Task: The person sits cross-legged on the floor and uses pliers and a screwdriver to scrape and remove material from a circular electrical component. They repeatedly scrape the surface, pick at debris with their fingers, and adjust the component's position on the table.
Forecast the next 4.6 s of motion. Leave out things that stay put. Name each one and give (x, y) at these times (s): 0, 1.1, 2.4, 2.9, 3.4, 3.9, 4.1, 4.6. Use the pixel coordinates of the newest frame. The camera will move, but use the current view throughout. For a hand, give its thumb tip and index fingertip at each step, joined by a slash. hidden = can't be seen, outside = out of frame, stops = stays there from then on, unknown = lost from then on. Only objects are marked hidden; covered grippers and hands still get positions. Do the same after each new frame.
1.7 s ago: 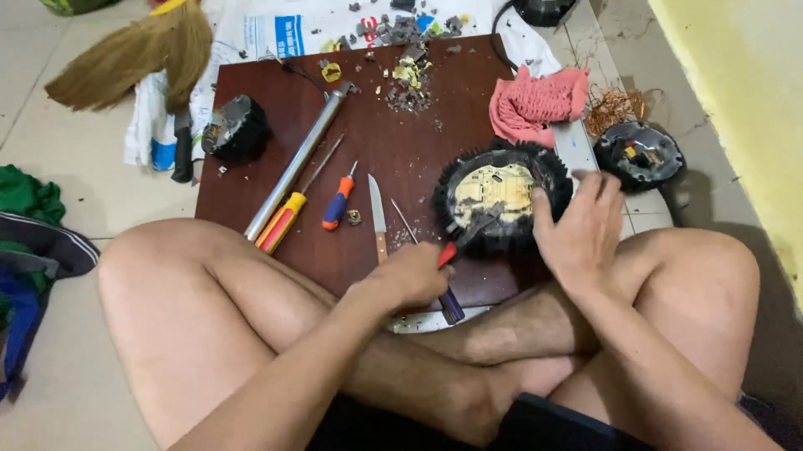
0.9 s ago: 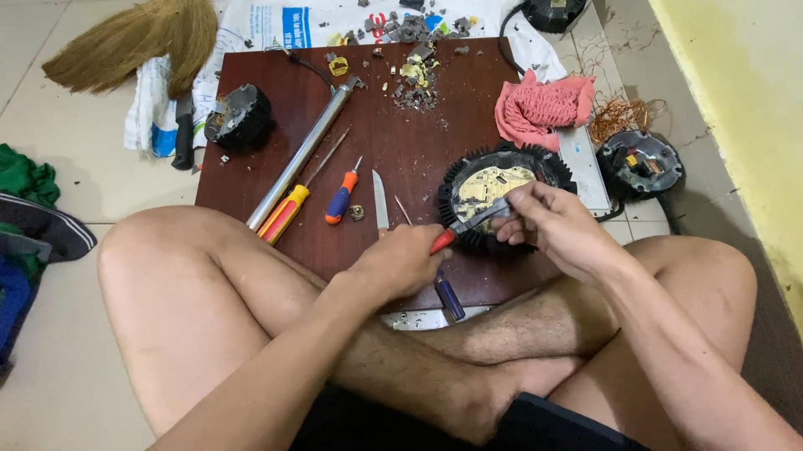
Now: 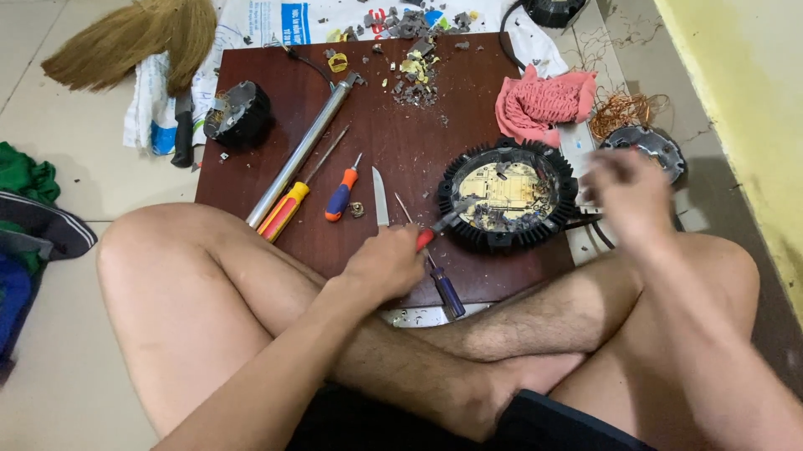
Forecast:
red and black pliers: (429, 234) (399, 222) hidden (438, 285) (470, 253) (474, 258) (469, 254) (462, 250)
left hand: (414, 257)/(412, 251) (389, 238)/(380, 228) (457, 273)/(443, 265) (470, 262)/(467, 278) (486, 260)/(477, 273) (490, 261)/(488, 279) (484, 260)/(481, 277) (476, 261)/(472, 282)
right hand: (596, 170)/(593, 158) (550, 213)/(560, 207) (550, 217)/(569, 200) (551, 210)/(570, 192) (538, 195)/(556, 178) (532, 208)/(519, 211) (547, 199)/(532, 198) (517, 210)/(517, 203)

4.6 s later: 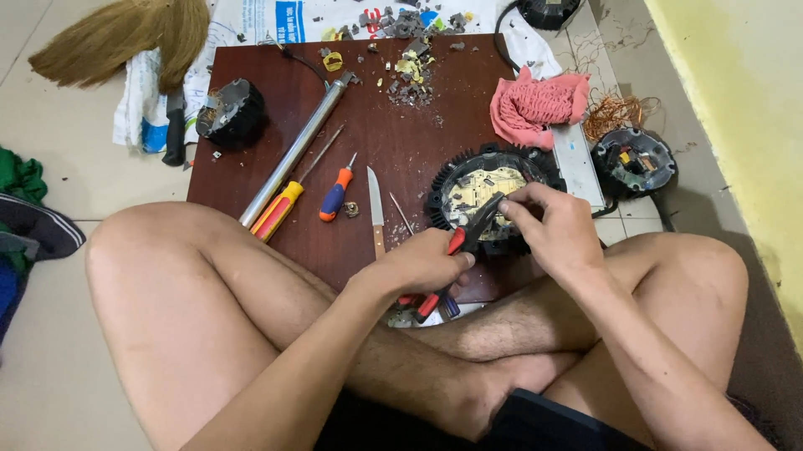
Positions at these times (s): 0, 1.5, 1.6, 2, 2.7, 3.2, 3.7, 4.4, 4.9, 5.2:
round black finned housing with circuit board: (492, 199) (491, 211) (493, 210) (501, 194) (493, 220) (489, 226) (488, 227) (484, 233) (482, 238) (479, 238)
red and black pliers: (454, 248) (388, 220) (376, 216) (371, 207) (357, 229) stops
left hand: (468, 259)/(464, 280) (382, 232)/(372, 216) (376, 227)/(359, 216) (378, 219)/(354, 203) (507, 173)/(496, 179) (513, 183)/(509, 187) (518, 189)/(511, 192) (504, 192)/(485, 197) (493, 189)/(483, 199) (494, 188)/(485, 217)
right hand: (509, 208)/(510, 202) (535, 210)/(540, 199) (540, 207)/(548, 189) (548, 199)/(567, 177) (536, 188)/(539, 182) (531, 174)/(540, 194) (525, 175)/(532, 196) (549, 168)/(541, 189) (516, 174)/(520, 195) (515, 173)/(520, 198)

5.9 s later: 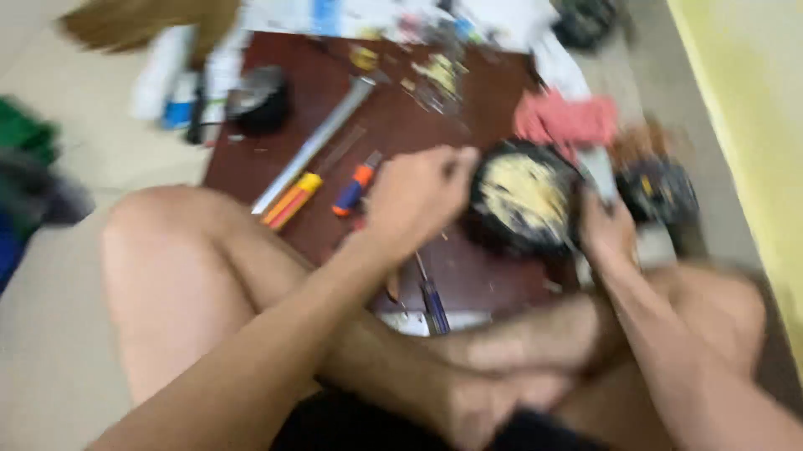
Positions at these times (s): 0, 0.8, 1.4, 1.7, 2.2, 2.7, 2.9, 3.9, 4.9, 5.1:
round black finned housing with circuit board: (523, 198) (505, 188) (503, 205) (500, 209) (520, 192) (503, 207) (508, 208) (495, 225) (498, 233) (498, 234)
thin screwdriver with dark blue handle: (427, 286) (427, 286) (427, 286) (418, 248) (421, 229) (471, 247) (493, 237) (493, 252) (489, 278) (494, 282)
left hand: (473, 158)/(449, 184) (425, 217)/(428, 205) (429, 239)/(425, 224) (449, 287)/(435, 280) (422, 240)/(399, 232) (460, 254)/(470, 251) (473, 240)/(484, 251) (459, 272)/(477, 274) (472, 296)/(486, 273) (473, 332)/(491, 270)
right hand: (589, 193)/(597, 209) (528, 188)/(557, 191) (528, 213)/(548, 191) (539, 188)/(555, 180) (571, 183)/(584, 179) (555, 182)/(579, 181) (560, 163)/(571, 170) (540, 174)/(546, 180) (547, 175)/(556, 183) (547, 181)/(552, 188)

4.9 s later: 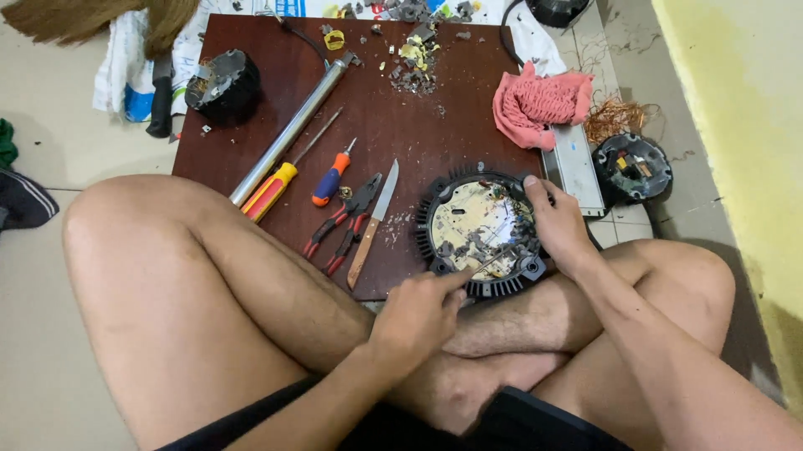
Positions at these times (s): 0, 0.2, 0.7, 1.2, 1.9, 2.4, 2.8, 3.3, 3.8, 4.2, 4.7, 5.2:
round black finned housing with circuit board: (482, 231) (481, 232) (483, 225) (498, 197) (496, 212) (489, 207) (493, 201) (496, 194) (492, 199) (486, 207) stops
thin screwdriver with dark blue handle: (470, 276) (476, 280) (505, 291) (449, 253) hidden hidden (475, 276) (480, 277) (463, 259) (459, 259) (454, 263) (449, 268)
left hand: (453, 293)/(468, 270) (454, 329)/(473, 268) (504, 333)/(499, 293) (438, 267)/(445, 265) (438, 243)/(417, 262) (501, 287)/(493, 304) (461, 301)/(459, 298) (463, 328)/(471, 283) (452, 267)/(447, 260) (444, 260)/(430, 268) (468, 274)/(450, 273) (433, 290)/(442, 275)
right hand: (530, 174)/(539, 181) (529, 180)/(535, 186) (541, 179)/(541, 186) (560, 187)/(568, 207) (547, 178)/(554, 174) (544, 175)/(555, 173) (551, 179)/(561, 168) (554, 179)/(566, 174) (550, 172)/(555, 171) (545, 172)/(550, 171) stops

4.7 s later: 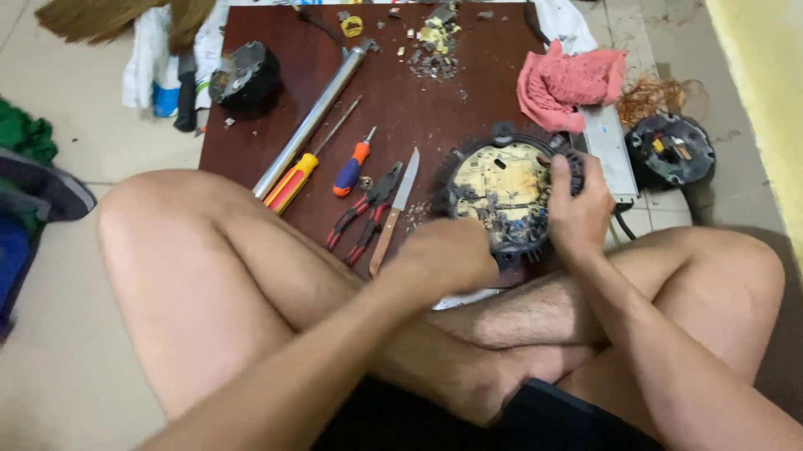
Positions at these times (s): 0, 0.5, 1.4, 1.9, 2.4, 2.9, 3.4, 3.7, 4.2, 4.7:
round black finned housing with circuit board: (506, 194) (502, 192) (504, 188) (498, 193) (510, 198) (505, 198) (530, 156) (513, 173) (518, 167) (528, 165)
thin screwdriver with dark blue handle: (469, 250) (464, 254) (497, 269) (486, 263) (466, 268) (441, 273) (452, 235) (454, 233) (469, 241) (469, 251)
left hand: (484, 262)/(467, 261) (449, 277)/(459, 263) (483, 301)/(489, 277) (470, 284)/(485, 267) (456, 280)/(473, 267) (430, 292)/(437, 272) (435, 250)/(453, 250) (436, 247)/(444, 249) (463, 288)/(454, 261) (462, 290)/(460, 260)
right hand: (558, 156)/(565, 153) (560, 154)/(566, 155) (558, 159)/(572, 155) (548, 159)/(562, 160) (561, 161)/(578, 181) (517, 157)/(534, 148) (583, 148)/(612, 132) (556, 148)/(579, 129) (577, 126)/(584, 134) (591, 135)/(598, 150)

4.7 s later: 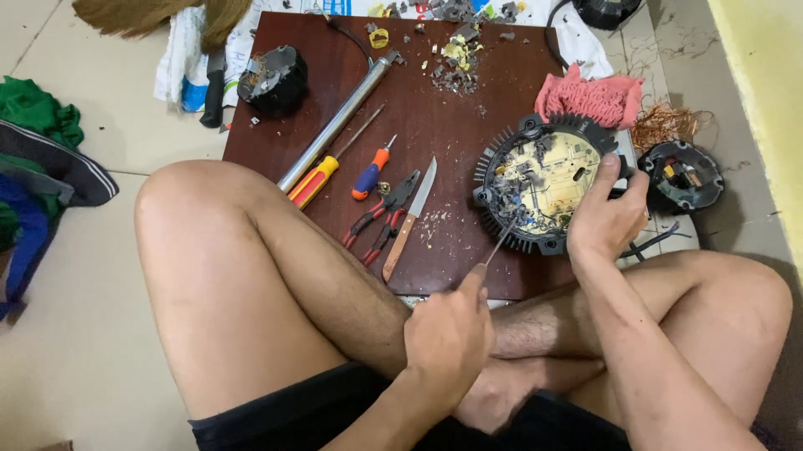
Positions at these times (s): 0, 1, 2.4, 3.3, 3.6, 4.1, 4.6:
round black finned housing with circuit board: (547, 183) (512, 215) (531, 199) (550, 192) (543, 190) (541, 185) (562, 198)
thin screwdriver with dark blue handle: (487, 262) (467, 225) (459, 253) (475, 218) (476, 228) (455, 237) (445, 251)
left hand: (478, 299)/(477, 270) (454, 235)/(437, 239) (449, 268)/(458, 261) (459, 238)/(466, 239) (458, 261)/(464, 239) (448, 248)/(458, 239) (419, 269)/(424, 261)
right hand: (613, 159)/(617, 173) (559, 187)/(575, 190) (585, 180)/(596, 161) (602, 181)/(629, 163) (593, 176)/(608, 160) (590, 173)/(610, 149) (613, 200)/(638, 183)

